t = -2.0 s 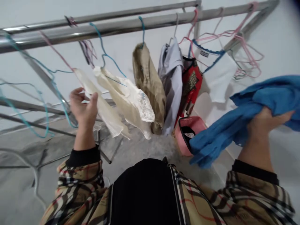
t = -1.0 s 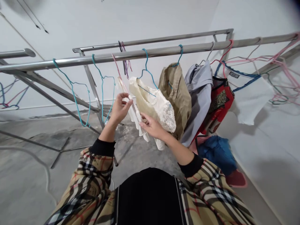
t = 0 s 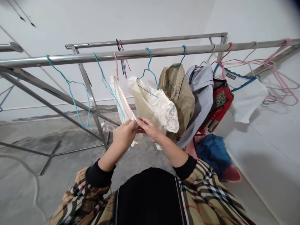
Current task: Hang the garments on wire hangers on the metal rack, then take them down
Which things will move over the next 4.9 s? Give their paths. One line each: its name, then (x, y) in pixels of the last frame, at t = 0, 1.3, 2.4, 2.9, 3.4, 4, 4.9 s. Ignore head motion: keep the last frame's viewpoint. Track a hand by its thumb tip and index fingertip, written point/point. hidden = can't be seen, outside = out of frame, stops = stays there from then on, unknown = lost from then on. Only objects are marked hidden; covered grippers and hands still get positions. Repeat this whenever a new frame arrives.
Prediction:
small plain white garment: (124, 106) (148, 141) (243, 143) (224, 150) (210, 155) stops
cream lace top: (155, 106) (155, 106) (155, 106) (158, 112) (157, 120) (147, 110) (181, 148)
pink wire hanger: (122, 94) (114, 96) (125, 89) stops
teal blue wire hanger: (149, 80) (149, 80) (149, 80) (149, 80) (150, 85) (148, 89) (154, 81)
left hand: (135, 127)/(135, 126) (108, 125)/(103, 115) (175, 119)/(161, 99) (173, 106)/(165, 105) (163, 116)/(161, 113) (167, 124)/(167, 120) (176, 147)/(179, 138)
right hand: (136, 119)/(135, 122) (154, 128)/(154, 131) (286, 126)/(280, 130) (186, 124)/(182, 119) (165, 113)/(164, 114) (162, 113)/(162, 117) (181, 134)/(179, 131)

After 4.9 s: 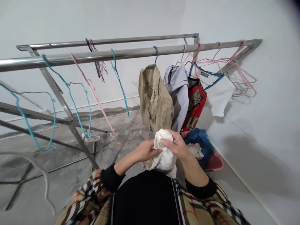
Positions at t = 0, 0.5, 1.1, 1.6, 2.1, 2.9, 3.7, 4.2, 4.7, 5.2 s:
cream lace top: (163, 153) (176, 148) (263, 127) (223, 141) hidden hidden hidden hidden hidden hidden
khaki garment: (156, 100) (156, 100) (164, 100) (172, 107) (168, 111) (155, 97) (160, 109) (164, 112) (190, 138) (257, 123)
teal blue wire hanger: (154, 65) (154, 65) (154, 65) (154, 65) (154, 65) (157, 84) (156, 86) (155, 82) (153, 84) (166, 81)
left hand: (160, 152)/(162, 141) (177, 129)/(171, 122) (170, 93)/(163, 88) (176, 104)/(170, 103) (175, 103)/(168, 101) (165, 113)/(164, 106) (157, 106)/(158, 106) (157, 100)/(157, 104) (164, 102)/(154, 95) (179, 109)/(169, 99)
right hand: (160, 140)/(159, 136) (185, 155)/(184, 147) (250, 133)/(254, 132) (201, 121)/(195, 118) (173, 103)/(171, 104) (166, 101)/(162, 102) (159, 111)/(158, 111) (165, 105)/(163, 106) (196, 127)/(192, 127) (273, 106)/(274, 102)

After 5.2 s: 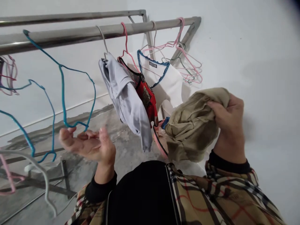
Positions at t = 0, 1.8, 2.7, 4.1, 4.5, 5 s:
khaki garment: (195, 125) (171, 153) stops
pale lavender shirt: (127, 100) (130, 116) (138, 104) (127, 102) (123, 103) (126, 109)
teal blue wire hanger: (75, 94) (48, 88) stops
white wire hanger: (106, 51) (106, 51) (106, 51) (106, 51) (106, 51) (111, 72)
left hand: (107, 129)/(65, 131) (127, 87)/(125, 94) (104, 60)/(108, 60) (138, 103)/(134, 113) (137, 115)/(140, 110) (135, 111)/(122, 95)
right hand: (207, 102)/(207, 98) (145, 97)/(142, 92) (149, 77)/(144, 77) (136, 109)/(134, 103) (139, 107)/(134, 105) (134, 107)/(133, 99)

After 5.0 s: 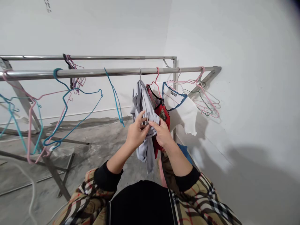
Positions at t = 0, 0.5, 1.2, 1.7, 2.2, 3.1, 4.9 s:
pale lavender shirt: (144, 122) (147, 120) (146, 144) (187, 154) (211, 141) (182, 159) (182, 159)
red patterned top: (161, 116) (161, 116) (161, 116) (161, 116) (161, 116) (162, 119) (208, 150)
white wire hanger: (142, 94) (142, 98) (128, 93) (137, 98) (139, 100) stops
left hand: (149, 126)/(144, 111) (145, 123)/(142, 113) (120, 98)/(110, 82) (136, 123)/(130, 112) (145, 134)/(135, 125) (173, 111)/(167, 114) (186, 150)/(187, 150)
right hand: (150, 122)/(151, 116) (153, 122)/(155, 118) (150, 124)/(151, 121) (205, 126)/(203, 124) (229, 120)/(225, 115) (174, 116)/(171, 114) (212, 145)/(211, 144)

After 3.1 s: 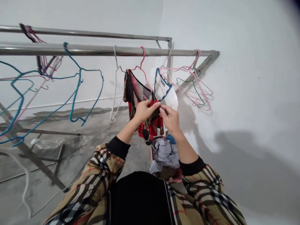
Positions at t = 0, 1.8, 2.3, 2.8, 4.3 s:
red patterned top: (144, 112) (195, 145) (168, 156) stops
white top with blue trim: (167, 95) (167, 95) (167, 95) (160, 108) (101, 200)
pale pink wire hanger: (166, 67) (166, 67) (166, 67) (171, 68) (105, 198)
left hand: (160, 103)/(154, 107) (170, 146)/(172, 146) (163, 150)/(165, 150) (155, 153)/(157, 153) (88, 204)/(91, 201)
right hand: (161, 109)/(158, 107) (199, 139)/(198, 138) (184, 105)/(181, 102) (175, 90)/(171, 91) unknown

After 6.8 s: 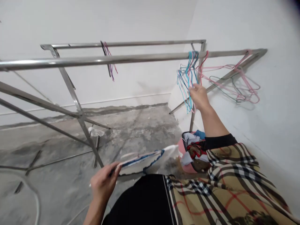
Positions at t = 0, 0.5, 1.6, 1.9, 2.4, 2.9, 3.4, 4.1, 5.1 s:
white top with blue trim: (143, 162) (149, 151) (144, 165) (129, 168) (147, 165) (139, 156) (142, 156) (134, 156) (161, 154)
light teal wire hanger: (185, 84) (179, 98) stops
light teal wire hanger: (187, 84) (183, 96) stops
teal blue wire hanger: (192, 80) (186, 94) stops
teal blue wire hanger: (195, 78) (193, 90) stops
pale pink wire hanger: (141, 157) (150, 145) (159, 153) (155, 153) (156, 163) (171, 161) (168, 161) (174, 153) (186, 133)
left hand: (120, 165)/(119, 163) (136, 154)/(134, 153) (133, 157)/(133, 157) (130, 154)/(129, 154) (146, 165)/(150, 161) (147, 159)/(143, 156) (141, 154)/(138, 150) (132, 146)/(131, 147) (135, 155)/(135, 150)
right hand: (189, 87)/(189, 85) (163, 140)/(169, 129) (180, 164)/(179, 167) (190, 164)/(183, 155) (153, 170)/(147, 165) (168, 160)/(161, 159) (167, 161)/(162, 159) (179, 156)/(179, 158) (185, 144)/(187, 143)

